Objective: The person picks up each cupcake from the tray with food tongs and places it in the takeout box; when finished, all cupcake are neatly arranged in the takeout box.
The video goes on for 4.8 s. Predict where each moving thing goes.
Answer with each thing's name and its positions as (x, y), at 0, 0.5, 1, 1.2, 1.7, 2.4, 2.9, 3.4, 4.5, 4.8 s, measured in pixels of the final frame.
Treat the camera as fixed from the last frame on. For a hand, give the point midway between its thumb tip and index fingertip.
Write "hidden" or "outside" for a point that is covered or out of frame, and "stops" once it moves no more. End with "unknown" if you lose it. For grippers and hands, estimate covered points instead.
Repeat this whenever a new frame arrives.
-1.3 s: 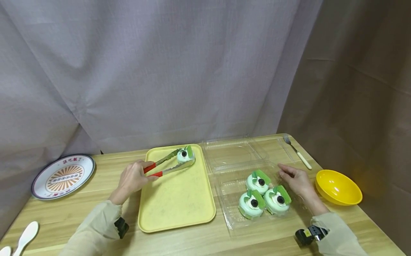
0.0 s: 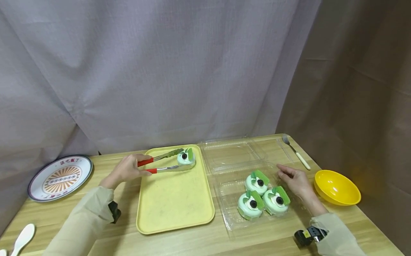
red-handled metal tongs: (163, 163) (164, 160) (165, 161) (163, 164) (193, 177) (211, 185) stops
green cupcake with dark berry: (186, 158) (186, 158) (185, 157) (184, 159) (219, 170) (234, 181) (236, 182) (235, 182) (234, 188) (234, 188)
left hand: (159, 165) (161, 162) (162, 163) (161, 166) (189, 180) (208, 186) stops

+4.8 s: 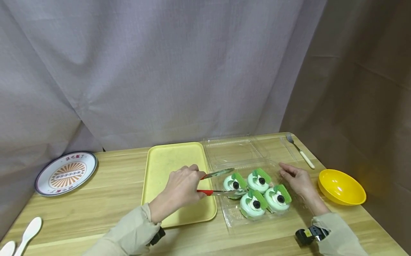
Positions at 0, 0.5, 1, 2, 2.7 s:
red-handled metal tongs: (215, 183) (215, 183) (215, 182) (152, 165) hidden
left hand: (210, 186) (209, 185) (209, 184) (152, 172) unknown

